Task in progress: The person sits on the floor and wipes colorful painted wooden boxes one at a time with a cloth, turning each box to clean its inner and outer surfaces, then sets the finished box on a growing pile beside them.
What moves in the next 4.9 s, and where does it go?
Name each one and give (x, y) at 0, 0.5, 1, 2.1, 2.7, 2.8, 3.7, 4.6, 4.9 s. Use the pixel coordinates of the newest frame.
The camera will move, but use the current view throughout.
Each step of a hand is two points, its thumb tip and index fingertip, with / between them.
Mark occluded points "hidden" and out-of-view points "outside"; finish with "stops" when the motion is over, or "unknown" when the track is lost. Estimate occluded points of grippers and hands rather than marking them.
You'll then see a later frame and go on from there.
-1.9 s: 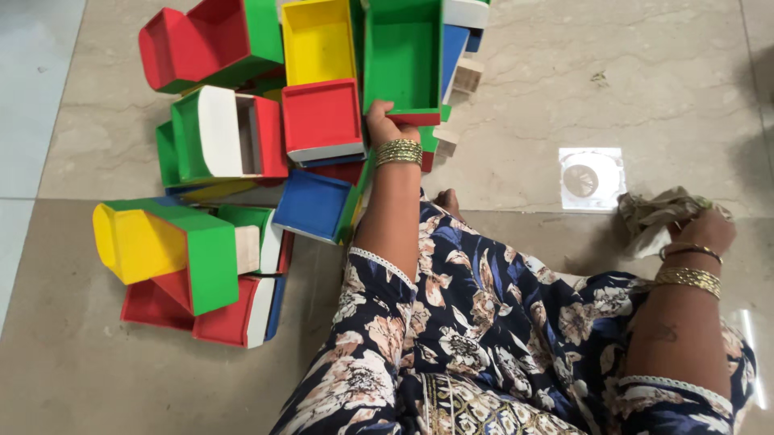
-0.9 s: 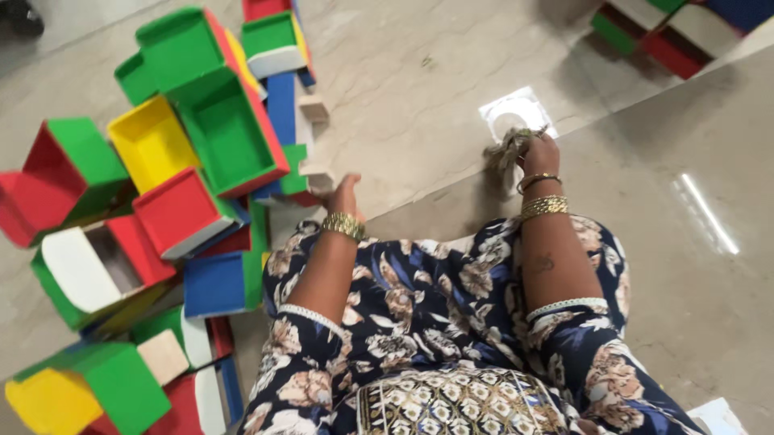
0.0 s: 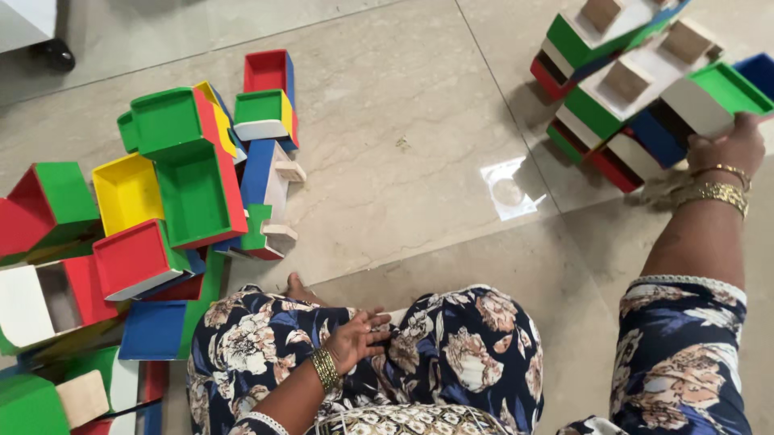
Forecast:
crumpled beige cloth: (663, 191) (573, 261) (464, 346) (366, 264) (447, 245) (443, 231) (418, 215) (388, 256) (417, 225)
wooden truck box with blue bed and green roof: (708, 106) (558, 182) (411, 257) (363, 260) (371, 253) (369, 255) (368, 253) (376, 237) (365, 223)
left hand: (369, 324)/(383, 307) (381, 327)/(392, 310) (381, 280)/(358, 231) (339, 257)/(316, 233) (338, 245)/(312, 227) (340, 249)/(315, 229) (338, 243)/(318, 227) (322, 234)/(324, 244) (336, 246)/(330, 257)

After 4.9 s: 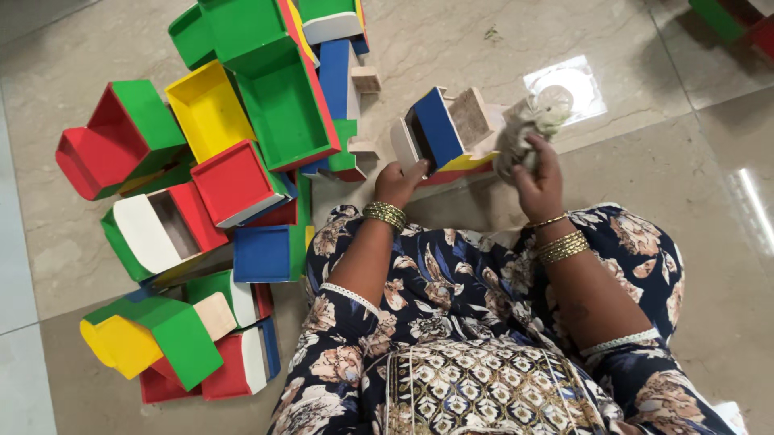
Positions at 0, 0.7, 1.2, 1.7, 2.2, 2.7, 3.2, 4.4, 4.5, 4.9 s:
crumpled beige cloth: (527, 133) (525, 138) (543, 149) (532, 127) (467, 140) (547, 143) (478, 145) (540, 205) (530, 206) (502, 209)
wooden truck box with blue bed and green roof: (457, 135) (477, 133) (470, 159) (451, 143) (471, 146) (465, 154) (471, 161) (450, 99) (436, 84) (403, 68)
left hand: (427, 163)/(417, 176) (420, 178)/(437, 141) (462, 214)/(444, 178) (439, 187)/(420, 167) (448, 194)/(431, 172) (433, 181)/(424, 168) (418, 164)/(418, 159) (411, 132)/(411, 124) (404, 122)/(408, 115) (382, 100)/(390, 90)
right hand: (511, 171)/(519, 141) (520, 159)/(526, 143) (526, 167)/(534, 150) (518, 151)/(518, 141) (473, 176)/(470, 156) (559, 120)/(558, 124) (462, 188)/(461, 167) (582, 172)/(554, 159) (565, 184)/(544, 176) (519, 198)/(512, 202)

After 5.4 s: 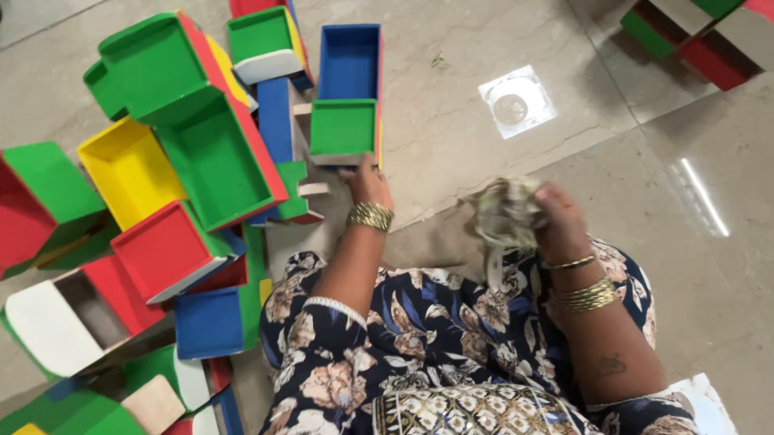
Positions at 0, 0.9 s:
crumpled beige cloth: (505, 217) (702, 106)
wooden truck box with red front and white visor: (732, 51) (749, 20)
left hand: (363, 151)/(347, 155) (412, 191)/(378, 181)
right hand: (540, 197)/(539, 204) (730, 54)/(768, 28)

